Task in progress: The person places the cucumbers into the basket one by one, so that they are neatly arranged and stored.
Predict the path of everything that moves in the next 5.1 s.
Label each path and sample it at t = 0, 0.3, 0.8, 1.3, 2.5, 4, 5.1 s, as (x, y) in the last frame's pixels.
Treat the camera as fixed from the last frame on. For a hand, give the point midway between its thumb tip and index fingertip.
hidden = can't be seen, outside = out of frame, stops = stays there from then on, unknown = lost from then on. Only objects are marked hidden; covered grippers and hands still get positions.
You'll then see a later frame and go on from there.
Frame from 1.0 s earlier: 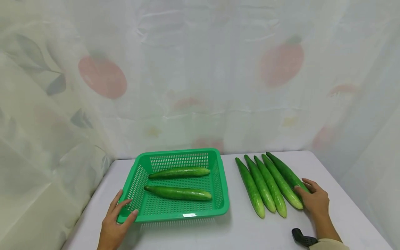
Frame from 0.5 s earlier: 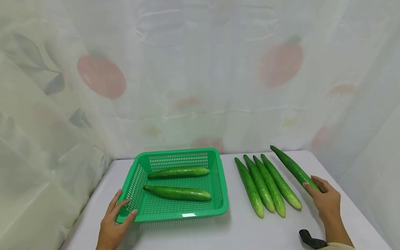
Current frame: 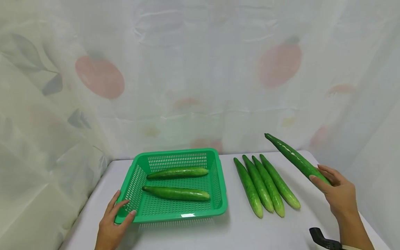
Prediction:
green cucumber: (298, 160) (295, 157) (287, 155) (276, 155) (211, 168) (174, 202) (172, 208)
right hand: (311, 171) (312, 168) (306, 167) (294, 167) (230, 171) (184, 197) (181, 208)

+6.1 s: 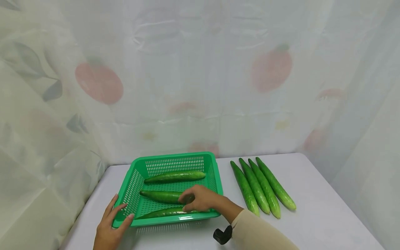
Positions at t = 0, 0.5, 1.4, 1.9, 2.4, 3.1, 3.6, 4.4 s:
right hand: (176, 208) (181, 192) (217, 177) (252, 172) (274, 171) (280, 176) (279, 185) (285, 188)

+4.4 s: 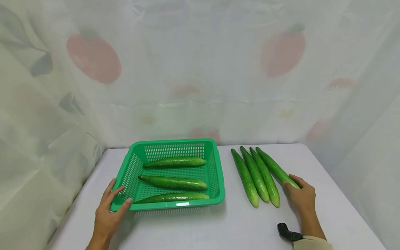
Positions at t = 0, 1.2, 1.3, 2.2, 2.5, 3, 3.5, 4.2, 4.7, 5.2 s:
green cucumber: (277, 170) (259, 150) (254, 151) (222, 156) (207, 158) (183, 169) (172, 176) (170, 186) stops
right hand: (285, 179) (276, 161) (273, 161) (240, 162) (225, 162) (199, 168) (185, 173) (178, 181) stops

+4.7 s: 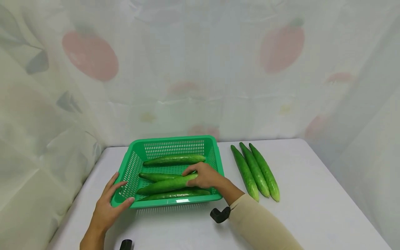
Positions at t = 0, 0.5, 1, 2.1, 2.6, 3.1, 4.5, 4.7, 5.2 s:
right hand: (179, 181) (180, 181) (184, 165) (225, 142) (255, 145) (275, 154) (268, 176) (271, 177) (272, 178)

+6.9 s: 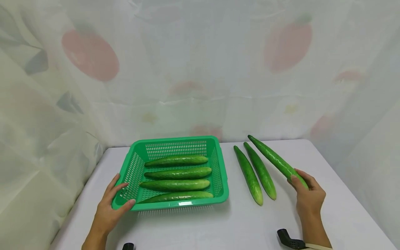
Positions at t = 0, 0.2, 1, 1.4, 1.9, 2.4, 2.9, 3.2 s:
green cucumber: (278, 161) (278, 158) (263, 151) (250, 147) (226, 145) (199, 149) (184, 152) (178, 154)
right hand: (292, 173) (291, 170) (281, 161) (268, 154) (244, 147) (215, 148) (197, 147) (191, 148)

